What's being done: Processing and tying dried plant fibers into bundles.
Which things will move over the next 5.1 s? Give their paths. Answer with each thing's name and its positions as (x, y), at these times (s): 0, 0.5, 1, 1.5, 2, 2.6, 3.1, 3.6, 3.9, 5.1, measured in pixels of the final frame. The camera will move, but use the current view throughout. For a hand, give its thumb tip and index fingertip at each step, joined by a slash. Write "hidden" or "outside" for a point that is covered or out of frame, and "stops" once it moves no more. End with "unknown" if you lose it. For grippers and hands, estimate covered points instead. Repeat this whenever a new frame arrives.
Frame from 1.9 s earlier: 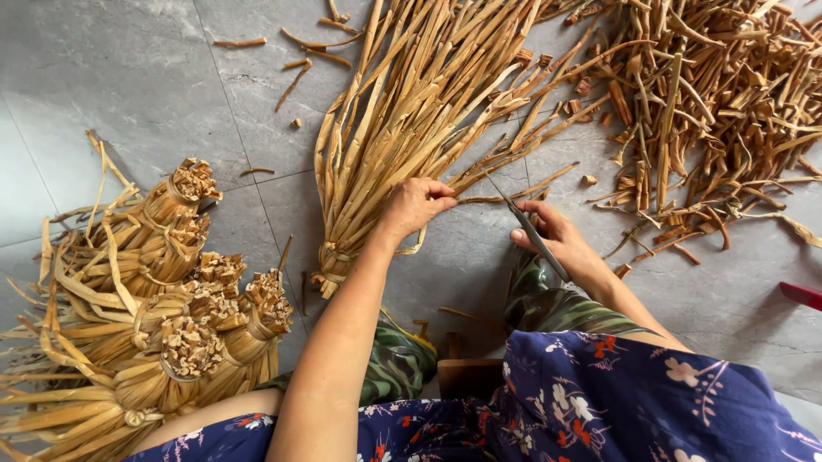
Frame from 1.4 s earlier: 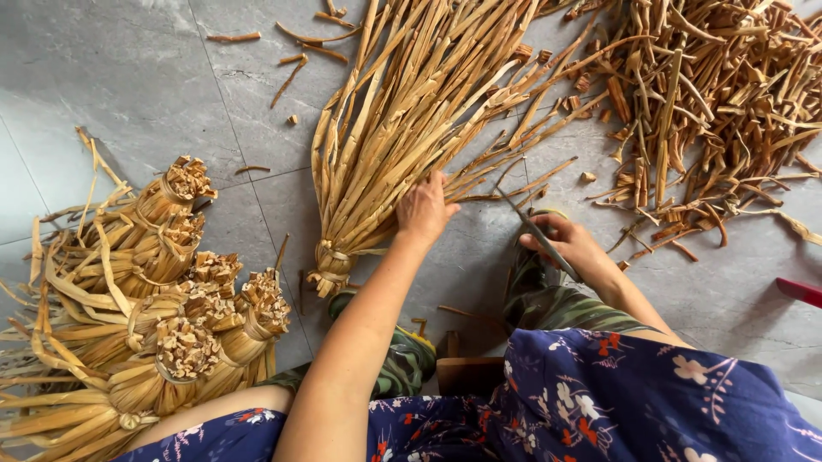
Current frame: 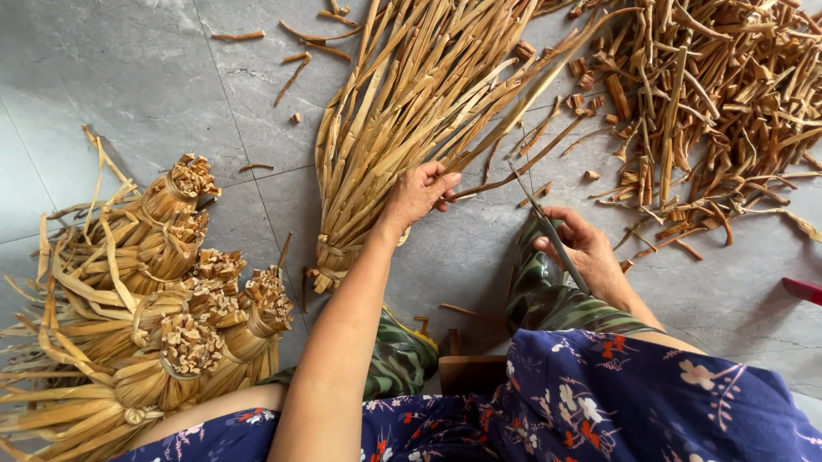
dark-handled scissors: (542, 218) (542, 219) (599, 164) (581, 127) (593, 167) (601, 174) (512, 216) (575, 189) (572, 187) (548, 165)
left hand: (458, 177)/(453, 186) (459, 180)/(460, 188) (444, 179)/(452, 186) (442, 186)/(453, 193) (462, 202)/(461, 209) (478, 218)/(473, 217) (457, 150)/(435, 125) (453, 167)/(446, 151) (458, 158)/(460, 145) (453, 163)/(451, 152)
right hand: (536, 243)/(537, 217) (536, 244)/(536, 215) (604, 166)/(587, 163) (580, 134)/(566, 140) (597, 183)/(585, 163) (585, 186)/(582, 175) (506, 231)/(521, 205) (560, 194)/(560, 192) (567, 201)/(567, 190) (534, 196)/(548, 158)

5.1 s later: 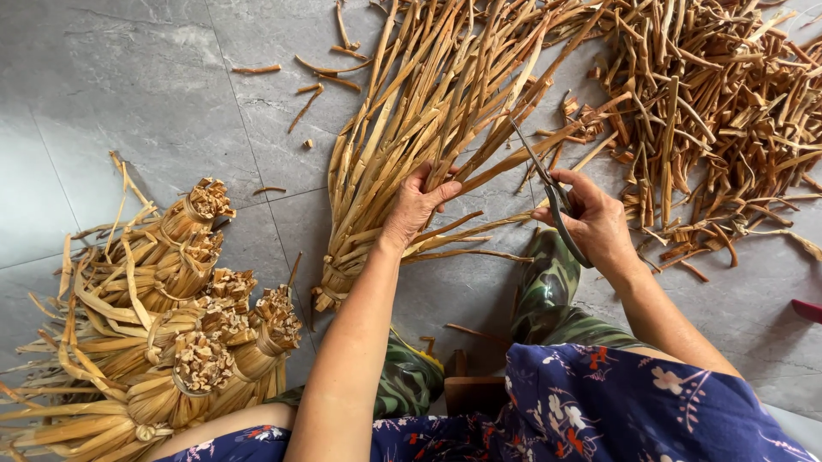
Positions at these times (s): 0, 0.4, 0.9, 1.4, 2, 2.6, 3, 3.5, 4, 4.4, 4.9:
dark-handled scissors: (550, 187) (563, 195) (552, 180) (568, 173) (568, 177) (532, 219) (526, 215) (573, 222) (587, 204) (632, 181) (636, 157)
left hand: (458, 185)/(456, 175) (459, 187)/(456, 175) (468, 198)/(470, 180) (459, 183)/(469, 180) (463, 186)/(467, 188) (462, 180)/(472, 176) (464, 181)/(472, 182) (448, 175)/(459, 170) (456, 183)/(464, 177) (464, 193)/(467, 180) (473, 206)/(469, 182)
right hand: (537, 217)/(550, 180) (549, 219)/(562, 178) (534, 203)/(546, 167) (550, 200)/(561, 165) (551, 198)/(558, 169) (527, 246)/(530, 216) (513, 239)/(520, 210) (549, 248)/(552, 218) (573, 221)/(573, 202) (608, 194)/(612, 178) (609, 172)/(620, 153)

